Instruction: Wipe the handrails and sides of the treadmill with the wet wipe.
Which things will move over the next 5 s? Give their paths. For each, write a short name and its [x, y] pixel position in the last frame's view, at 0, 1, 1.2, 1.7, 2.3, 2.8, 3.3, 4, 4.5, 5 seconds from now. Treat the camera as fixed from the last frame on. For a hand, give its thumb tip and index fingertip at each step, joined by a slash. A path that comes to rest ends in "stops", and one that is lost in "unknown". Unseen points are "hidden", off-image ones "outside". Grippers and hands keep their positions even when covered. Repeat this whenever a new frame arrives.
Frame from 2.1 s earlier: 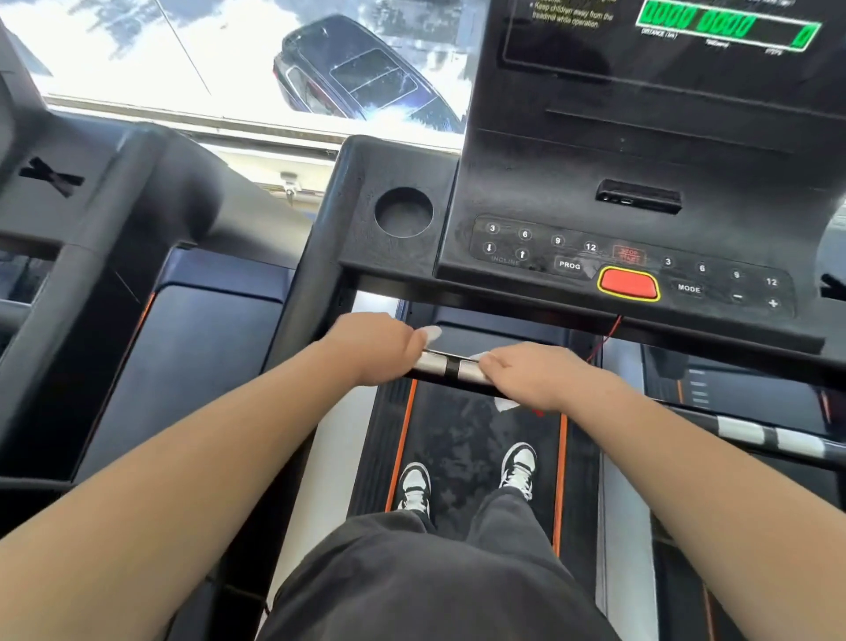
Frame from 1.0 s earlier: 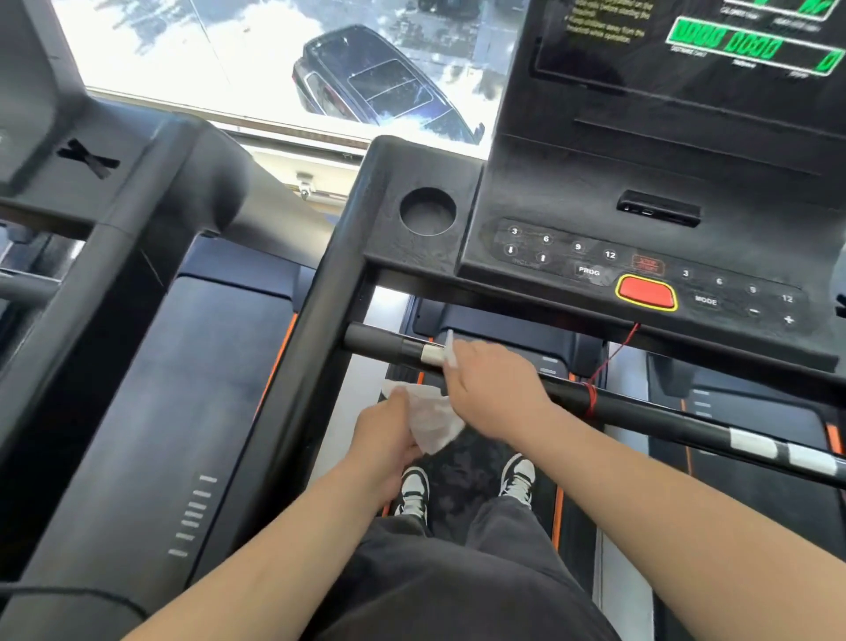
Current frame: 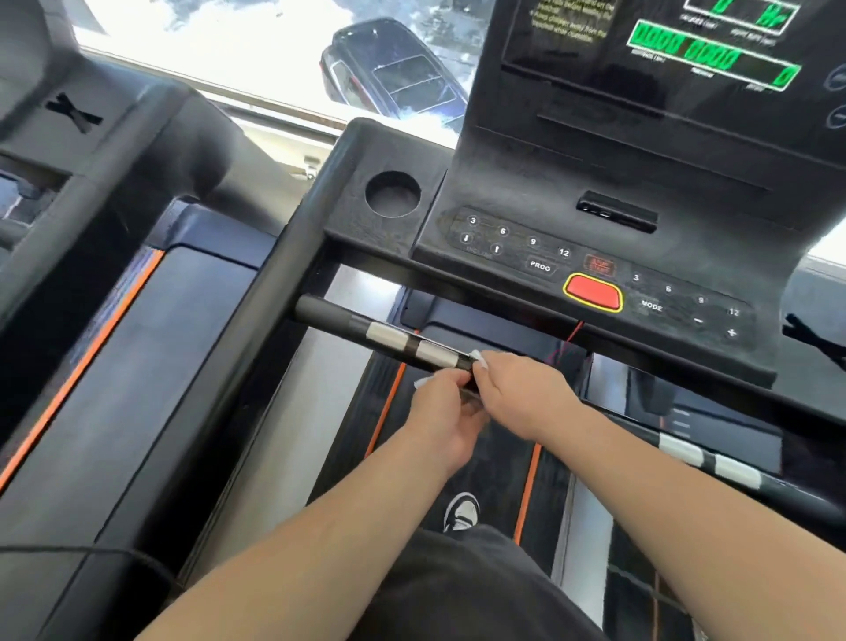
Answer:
white wet wipe: [423, 383] [259, 237] [269, 169] [294, 206] [317, 125] [305, 163] [241, 266] [229, 292] [157, 414] [141, 448]
white wet wipe: [478, 358] [326, 243] [335, 90] [314, 161] [338, 118] [369, 129] [263, 233] [275, 279] [296, 303] [187, 393]
left hand: [464, 386]/[474, 373] [233, 205]/[252, 213] [262, 212]/[268, 200] [316, 214]/[299, 233] [339, 118]/[357, 148] [320, 152]/[337, 187] [263, 292]/[263, 302] [268, 349]/[247, 318] [228, 447]/[156, 410] [203, 494]/[148, 463]
right hand: [474, 362]/[481, 375] [332, 208]/[317, 212] [314, 107]/[317, 140] [306, 172]/[320, 180] [340, 121]/[341, 114] [355, 154]/[366, 131] [260, 265]/[271, 274] [273, 330]/[265, 290] [290, 337]/[290, 294] [171, 463]/[174, 408]

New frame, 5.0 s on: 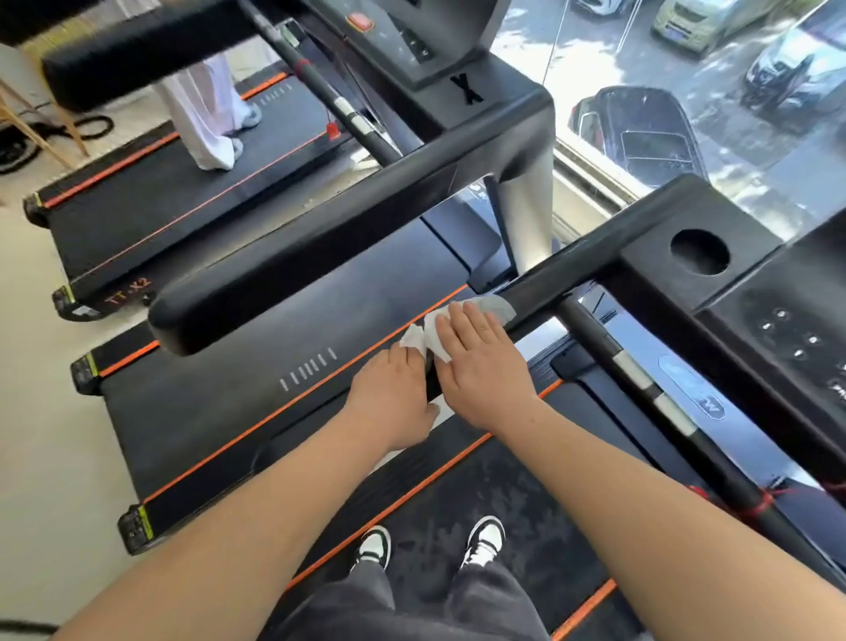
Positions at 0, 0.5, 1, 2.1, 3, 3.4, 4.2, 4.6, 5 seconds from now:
white wet wipe: [412, 340] [322, 388] [256, 445] [459, 309] [256, 434] [301, 413] [291, 425] [371, 479] [565, 569]
white wet wipe: [467, 321] [415, 354] [339, 416] [550, 303] [329, 480] [382, 420] [360, 419] [430, 471] [612, 603]
left hand: [433, 399]/[407, 353] [352, 454]/[320, 387] [288, 514]/[258, 432] [467, 380]/[455, 323] [276, 456]/[270, 456] [303, 439]/[293, 455] [287, 448]/[304, 458] [365, 467]/[393, 490] [606, 551]/[598, 547]
right hand: [439, 362]/[442, 326] [397, 385]/[408, 345] [311, 463]/[321, 411] [526, 305]/[533, 310] [301, 461]/[276, 452] [352, 420]/[328, 410] [327, 420]/[307, 416] [457, 482]/[434, 461] [653, 590]/[637, 573]

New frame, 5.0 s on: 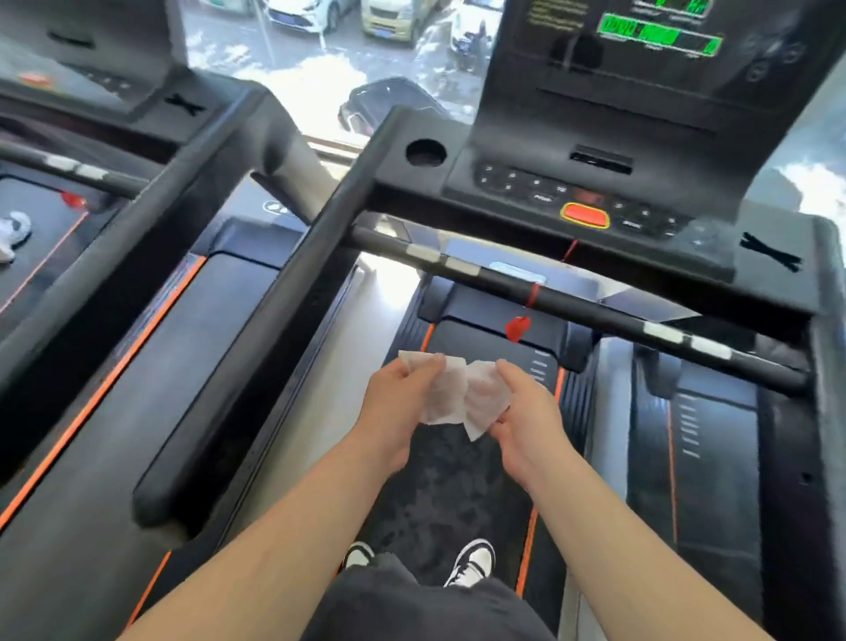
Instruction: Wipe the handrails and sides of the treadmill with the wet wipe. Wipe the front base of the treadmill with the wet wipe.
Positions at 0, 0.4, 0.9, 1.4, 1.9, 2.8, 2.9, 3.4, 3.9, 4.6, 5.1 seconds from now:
white wet wipe: [439, 389] [526, 377] [572, 393] [596, 418] [569, 407] [498, 336] [494, 327] [470, 253] [467, 257] stops
white wet wipe: [485, 395] [572, 397] [620, 422] [643, 442] [598, 417] [524, 355] [520, 340] [533, 280] [493, 274] [496, 273] [502, 280]
left hand: [451, 354]/[454, 363] [528, 352]/[533, 355] [576, 374]/[584, 385] [602, 411]/[604, 420] [574, 400]/[578, 404] [497, 330]/[503, 331] [491, 322]/[498, 322] [471, 257]/[474, 257] [477, 268]/[471, 253] [476, 269]/[476, 257] [478, 269]/[478, 257]
right hand: [499, 366]/[491, 367] [589, 369]/[573, 368] [637, 403]/[629, 402] [668, 429]/[650, 429] [619, 413]/[609, 410] [538, 349]/[527, 345] [534, 334]/[526, 332] [525, 276]/[523, 281] [483, 280]/[495, 268] [481, 282]/[498, 269] [490, 287]/[500, 277]

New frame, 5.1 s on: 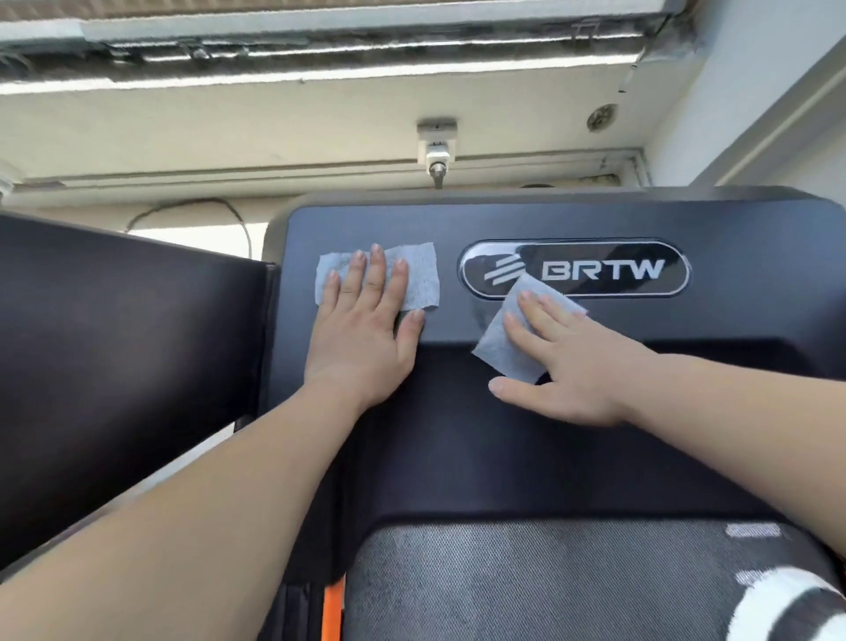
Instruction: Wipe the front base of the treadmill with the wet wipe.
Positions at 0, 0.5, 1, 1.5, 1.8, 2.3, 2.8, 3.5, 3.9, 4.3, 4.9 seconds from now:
white wet wipe: [379, 278] [356, 287] [482, 200] [328, 207] [347, 287] [461, 211] [357, 207] [698, 211] [461, 225] [668, 244] [468, 272]
white wet wipe: [526, 328] [456, 232] [590, 198] [534, 199] [404, 254] [592, 203] [540, 214] [798, 204] [628, 237] [834, 247] [639, 268]
left hand: [415, 309]/[397, 258] [396, 318]/[365, 268] [524, 206]/[495, 192] [361, 233]/[313, 206] [405, 322]/[369, 269] [528, 240]/[488, 199] [402, 221]/[356, 202] [725, 243]/[696, 196] [508, 239]/[454, 209] [729, 285]/[679, 231] [522, 300]/[466, 257]
right hand: [491, 382]/[505, 309] [431, 272]/[429, 231] [564, 210]/[570, 189] [497, 223]/[521, 191] [395, 305]/[378, 252] [569, 229]/[582, 184] [529, 238]/[516, 196] [748, 227]/[786, 200] [625, 265]/[624, 220] [803, 266]/[829, 239] [626, 314]/[607, 264]

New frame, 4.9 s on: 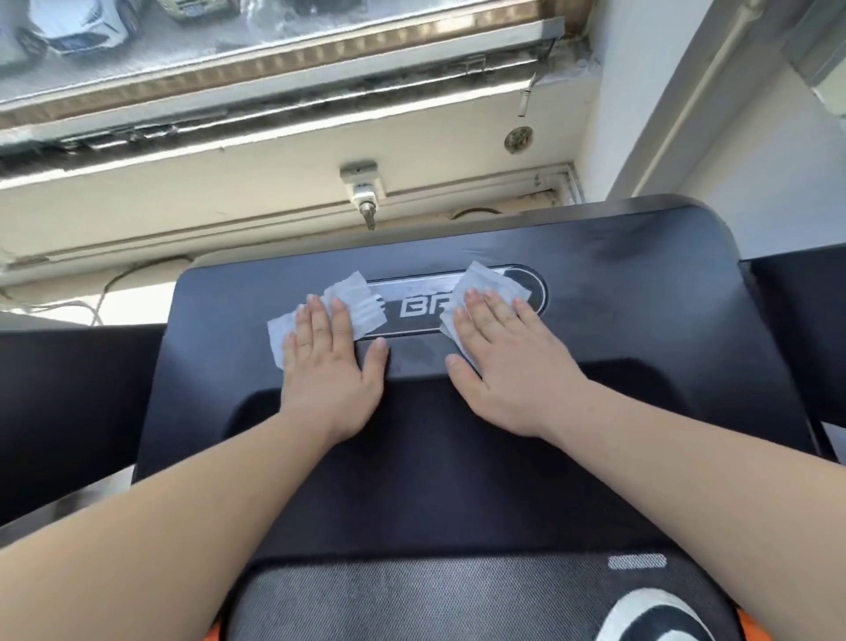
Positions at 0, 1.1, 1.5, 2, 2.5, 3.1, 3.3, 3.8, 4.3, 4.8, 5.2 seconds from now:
white wet wipe: [328, 317] [178, 448] [190, 331] [178, 574] [188, 504] [278, 376] [290, 477] [281, 447] [286, 563] [270, 462] [329, 452]
white wet wipe: [481, 301] [249, 380] [256, 315] [274, 491] [290, 448] [390, 404] [399, 443] [419, 434] [349, 522] [353, 471] [476, 424]
left hand: [382, 340]/[333, 301] [226, 482]/[187, 427] [235, 352]/[205, 315] [234, 613]/[174, 564] [246, 547]/[200, 491] [323, 413]/[299, 356] [347, 523]/[312, 457] [347, 496]/[319, 431] [320, 636]/[303, 550] [307, 506]/[278, 430] [365, 526]/[353, 446]
right hand: [458, 350]/[463, 298] [231, 433]/[235, 371] [227, 348]/[241, 317] [286, 572]/[270, 501] [301, 511]/[287, 444] [397, 458]/[386, 392] [400, 512]/[391, 438] [432, 495]/[421, 426] [367, 609]/[343, 534] [373, 510]/[347, 459] [496, 483]/[488, 416]

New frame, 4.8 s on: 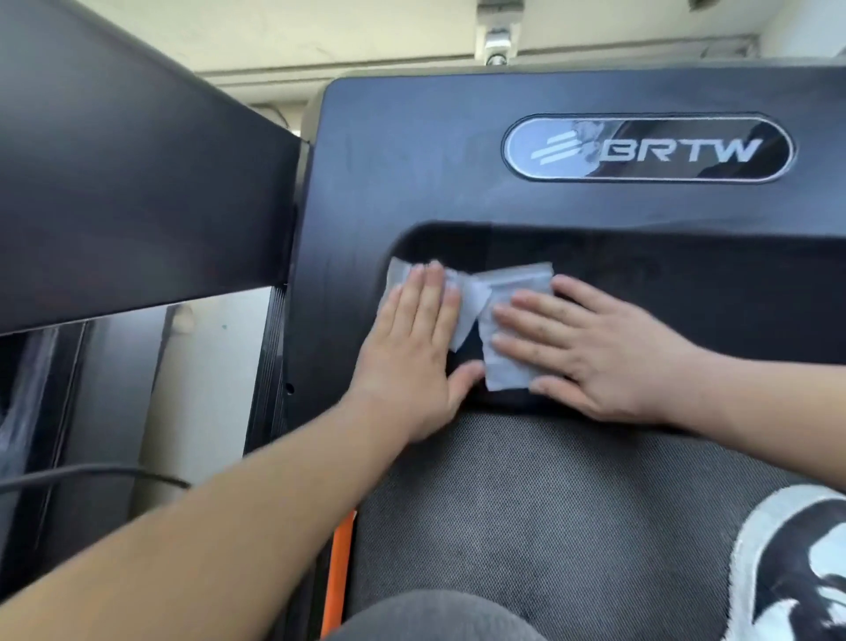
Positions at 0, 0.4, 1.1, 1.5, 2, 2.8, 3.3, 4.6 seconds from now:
white wet wipe: [436, 299] [493, 302] [618, 335] [656, 301] [563, 391] [484, 257] [695, 302] [762, 339]
white wet wipe: [517, 325] [669, 296] [701, 307] [812, 315] [735, 390] [724, 266] outside outside
left hand: [476, 347]/[443, 269] [527, 379]/[516, 301] [594, 390]/[641, 340] [652, 376]/[681, 304] [549, 445]/[596, 407] [492, 322]/[498, 253] [680, 364]/[714, 305] [754, 385]/[788, 347]
right hand: [538, 365]/[509, 312] [688, 356]/[681, 289] [688, 383]/[681, 314] [753, 372]/[787, 307] [758, 450]/[732, 386] [665, 341]/[671, 265] [806, 379]/outside [821, 395]/outside

